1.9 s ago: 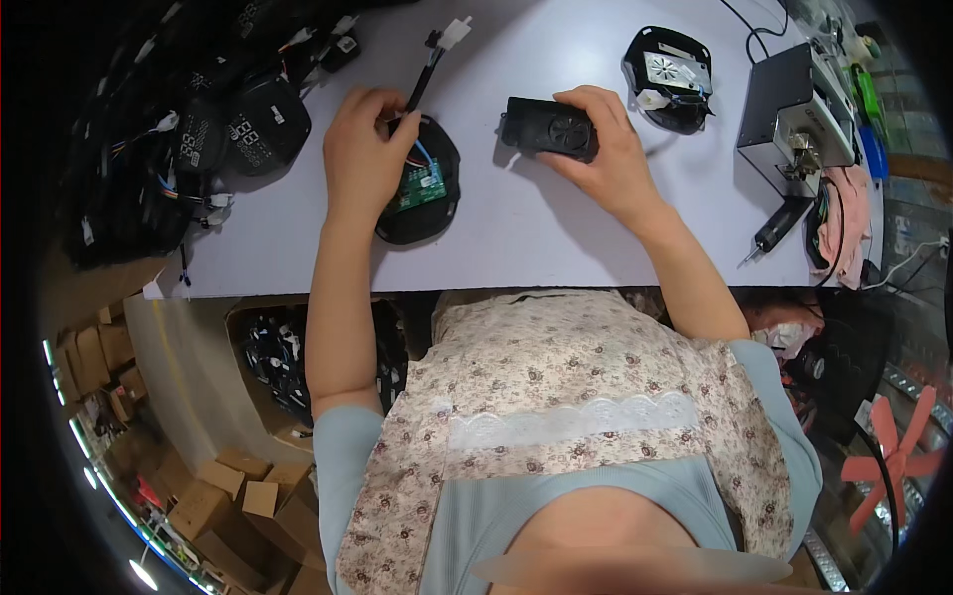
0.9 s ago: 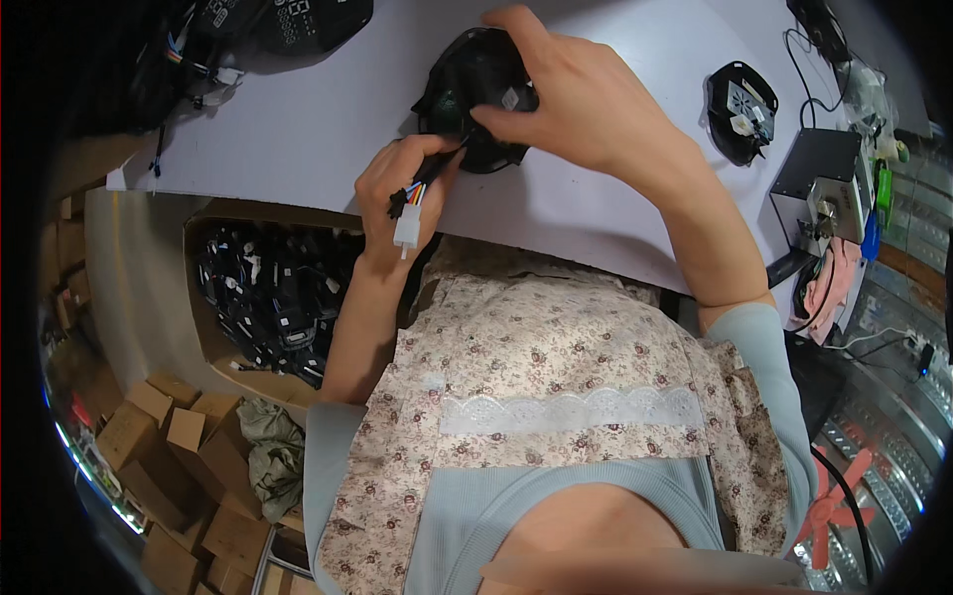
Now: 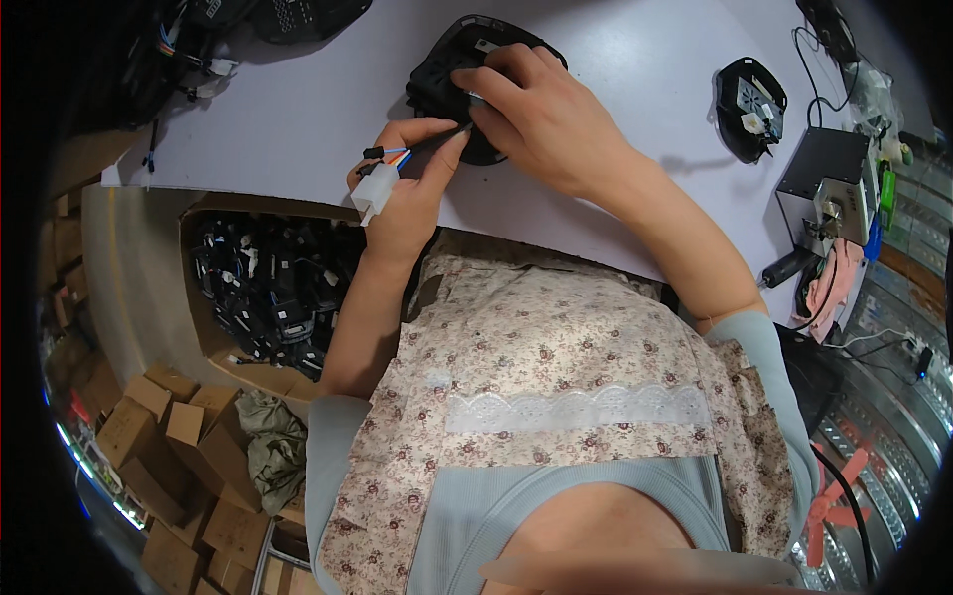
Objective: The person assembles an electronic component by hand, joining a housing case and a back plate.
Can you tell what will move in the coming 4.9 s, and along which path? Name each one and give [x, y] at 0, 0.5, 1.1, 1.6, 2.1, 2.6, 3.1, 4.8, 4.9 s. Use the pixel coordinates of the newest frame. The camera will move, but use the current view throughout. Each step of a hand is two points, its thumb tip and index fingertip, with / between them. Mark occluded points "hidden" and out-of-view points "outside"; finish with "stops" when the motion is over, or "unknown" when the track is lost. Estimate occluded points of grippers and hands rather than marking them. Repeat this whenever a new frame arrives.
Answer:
black display housing with wires: [479, 86] [495, 97] [500, 94] [493, 107] [570, 35] [692, 42] [703, 40] stops
black rectangular back cover: [462, 89] [476, 115] [491, 116] [493, 120] [571, 49] [683, 50] [699, 46] [721, 46] [721, 46]
black housing with fitted back cover: [750, 109] [750, 109] [750, 109] [750, 109] [750, 109] [753, 110] [763, 102] stops
left hand: [457, 143]/[445, 127] [460, 144]/[463, 54] [475, 159]/[475, 55] [466, 121]/[439, 55] [539, 43]/[514, 3] [671, 40]/[654, 7] [685, 35]/outside unknown
right hand: [477, 126]/[469, 81] [498, 154]/[487, 101] [516, 157]/[503, 98] [517, 164]/[527, 92] [681, 191]/[693, 175] [744, 156]/[763, 119] [756, 157]/[774, 112] outside outside

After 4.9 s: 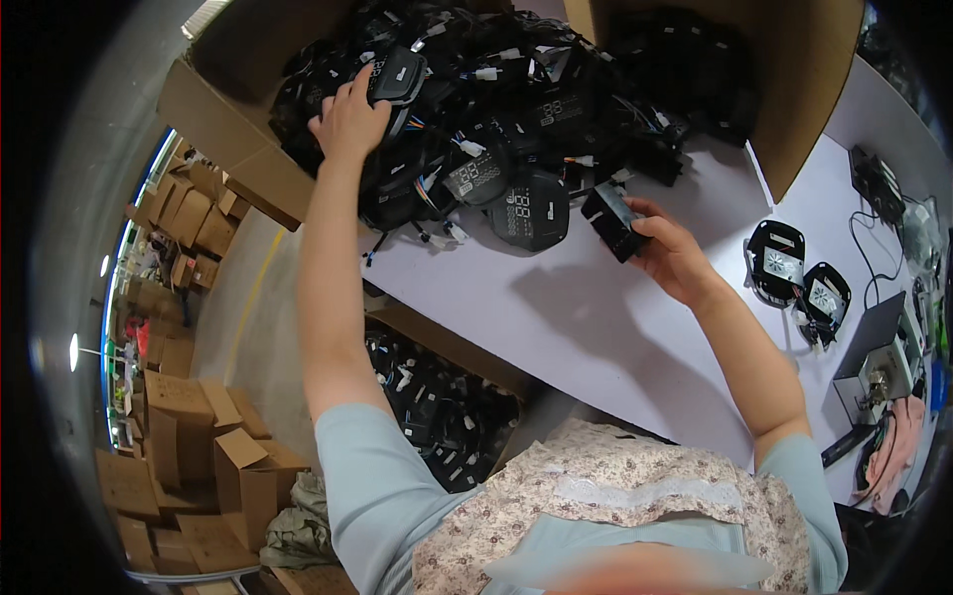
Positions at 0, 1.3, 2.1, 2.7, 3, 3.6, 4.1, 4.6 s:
black display housing with wires: [393, 74] [647, 358] [622, 339] [649, 324] [654, 329] [660, 335] [655, 337] [650, 341]
black rectangular back cover: [614, 222] [720, 293] [736, 364] [652, 313] [649, 315] [656, 319] [651, 314] [649, 327]
left hand: [385, 105]/[371, 65] [653, 299]/[631, 279] [586, 333]/[580, 329] [623, 345]/[620, 338] [626, 353]/[626, 344] [634, 355]/[629, 349] [639, 353]/[635, 339] [624, 335]/[611, 298]
right hand: [640, 224]/[623, 204] [740, 298]/[729, 275] [760, 384]/[746, 338] [663, 334]/[668, 303] [653, 348]/[665, 310] [645, 357]/[666, 322] stops

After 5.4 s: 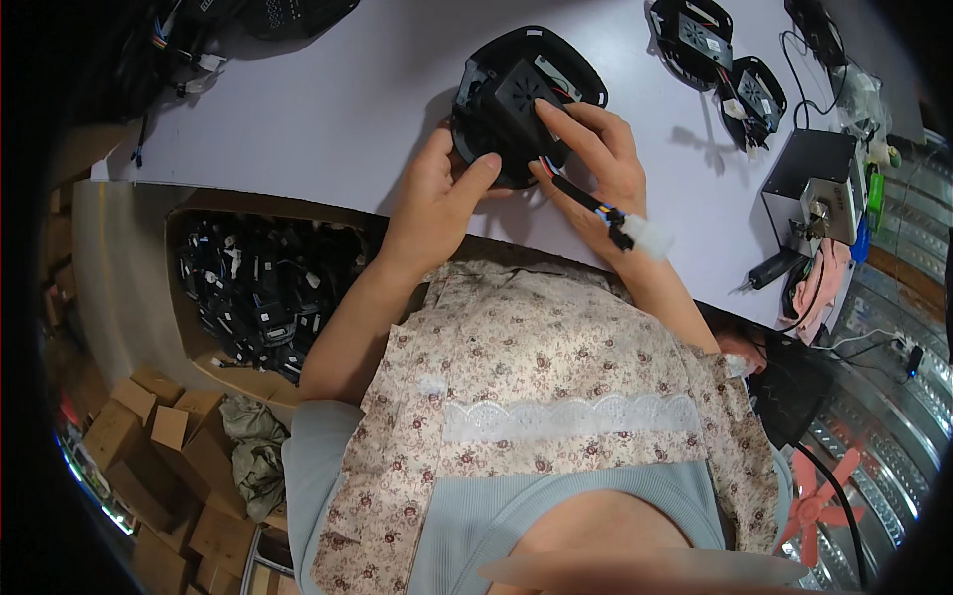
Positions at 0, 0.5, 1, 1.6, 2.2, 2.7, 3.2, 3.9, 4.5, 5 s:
black display housing with wires: [527, 104] [537, 110] [531, 33] outside outside outside outside stops
black rectangular back cover: [521, 113] [529, 127] [528, 50] outside outside hidden hidden outside stops
black rectangular back cover: hidden hidden hidden hidden hidden hidden hidden [494, 14] [603, 80] [628, 76]
black display housing with white digits: outside outside outside outside outside outside outside outside outside [282, 27]
left hand: [494, 155]/[495, 128] [492, 171]/[491, 112] [519, 47]/[505, 33] outside outside [640, 18]/outside outside/[187, 8] [199, 9]/[164, 18] [294, 21]/outside [137, 101]/[126, 106]
right hand: [538, 167]/[538, 110] [548, 182]/[537, 127] [604, 153]/[626, 91] [750, 112]/[753, 99] [768, 96]/[774, 84] [723, 71]/[720, 55] outside [535, 43]/[526, 22] [607, 107]/[637, 44] [637, 99]/[662, 49]

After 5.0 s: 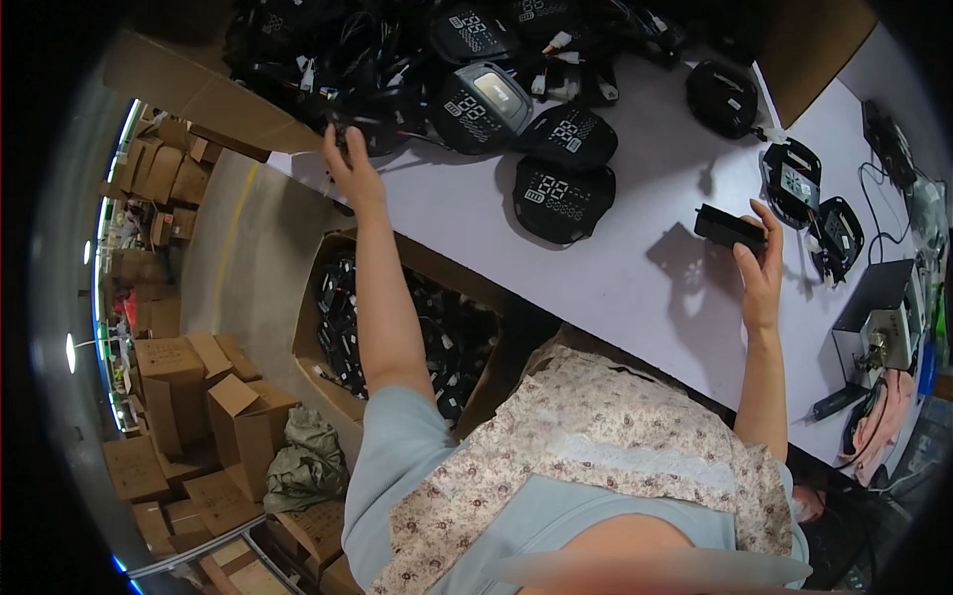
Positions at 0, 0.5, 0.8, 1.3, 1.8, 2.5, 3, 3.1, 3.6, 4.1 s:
black rectangular back cover: [730, 229] [735, 227] [741, 234] [749, 253] [754, 264] [765, 271] [796, 275] [790, 293] [729, 319] [720, 316]
black display housing with wires: [570, 135] [570, 135] [570, 135] [600, 106] [574, 108] [653, 98] [703, 320] [709, 319] [692, 320] [694, 327]
black display housing with white digits: [563, 198] [563, 198] [563, 198] [563, 198] [563, 198] [681, 221] [670, 216] stops
black housing with green circuit board: [365, 126] [390, 165] stops
left hand: [351, 130]/[334, 126] [355, 158]/[337, 161] [422, 167]/[387, 158] [598, 131]/[612, 100] [559, 129]/[593, 85] [609, 84]/[600, 52] [695, 293]/[704, 261] [686, 309]/[698, 268] [634, 351]/[648, 326] [655, 331]/[661, 321]
right hand: [734, 249]/[757, 204] [739, 248]/[773, 202] [747, 252]/[777, 202] [780, 259]/[765, 219] [785, 267]/[766, 234] [793, 273]/[777, 237] [815, 281]/[816, 264] [803, 292]/[812, 276] [726, 321]/[752, 303] [711, 320]/[743, 303]

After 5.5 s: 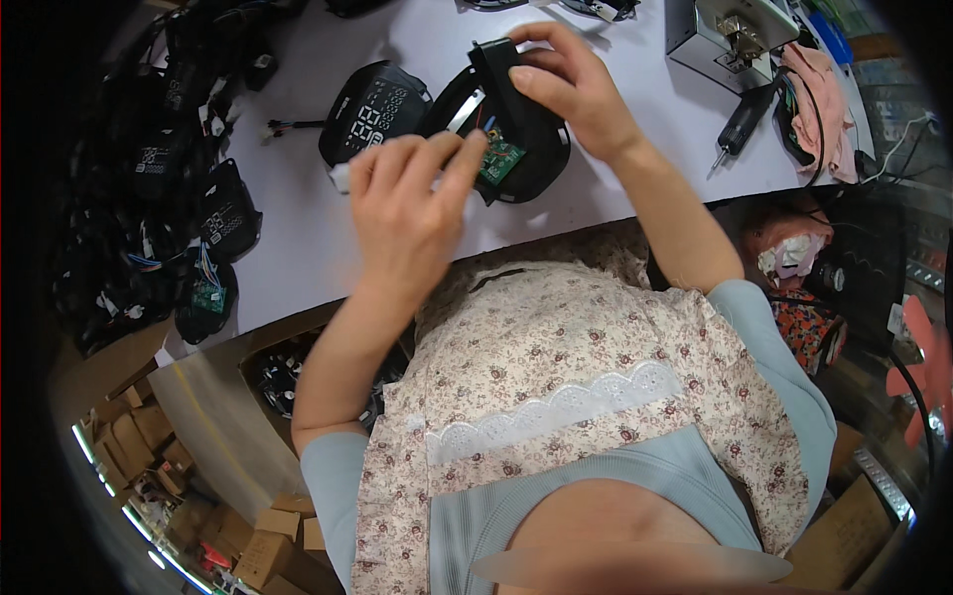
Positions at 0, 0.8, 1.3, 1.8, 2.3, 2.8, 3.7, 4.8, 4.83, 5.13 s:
black rectangular back cover: [511, 92] [513, 135] [502, 142] [493, 151] [497, 160] [503, 163] [501, 155] [509, 164] [510, 164] [517, 150]
left hand: [462, 171]/[479, 139] [487, 201]/[500, 177] [489, 196]/[484, 180] [505, 202]/[497, 187] [499, 200]/[468, 112] [497, 197]/[473, 106] [490, 182]/[451, 106] [489, 199]/[416, 127] [489, 201]/[417, 128] [330, 30]/[315, 1]
right hand: [509, 82]/[497, 51] [507, 151]/[513, 107] [522, 188]/[507, 135] [526, 190]/[495, 149] [531, 186]/[505, 148] [548, 185]/[511, 155] [543, 176]/[512, 153] [545, 176]/[543, 99] [539, 178]/[537, 102] [540, 163]/[540, 95]

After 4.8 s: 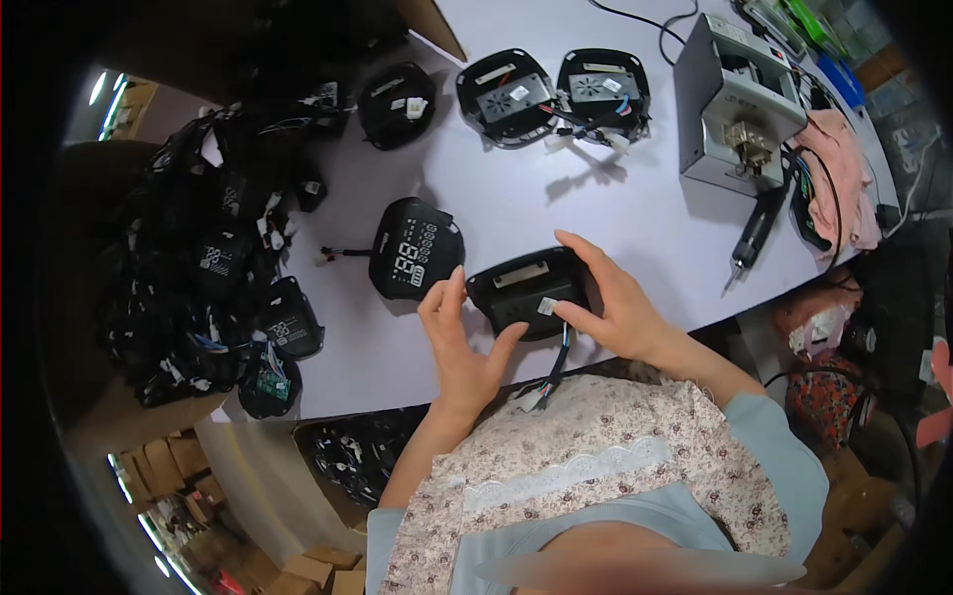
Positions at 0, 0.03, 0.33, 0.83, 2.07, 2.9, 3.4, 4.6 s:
black display housing with wires: [398, 104] [398, 104] [398, 104] [400, 108] [424, 138] stops
black rectangular back cover: [402, 112] [402, 112] [402, 112] [405, 116] [426, 143] stops
black rectangular back cover: [532, 308] [532, 309] [538, 292] [537, 288] [555, 275] [552, 62] [529, 74] hidden
black display housing with wires: [529, 293] [530, 295] [530, 275] [533, 258] [559, 246] [550, 53] [487, 61] [487, 61]
black display housing with white digits: [417, 250] [417, 250] [417, 250] [417, 250] [417, 250] [417, 250] [417, 250] [429, 266]
left hand: [519, 327]/[454, 270] [520, 329]/[455, 273] [370, 172]/[353, 139] [403, 110]/[372, 76] [473, 70]/[470, 56] [534, 55]/[522, 52] [301, 209]/[290, 207] [411, 310]/[379, 275]
right hand: [565, 309]/[561, 238] [560, 313]/[557, 241] [562, 296]/[561, 230] [561, 305]/[560, 239] [581, 282]/[590, 209] [601, 76]/[623, 36] [505, 259]/[481, 241] [369, 65]/[362, 53]

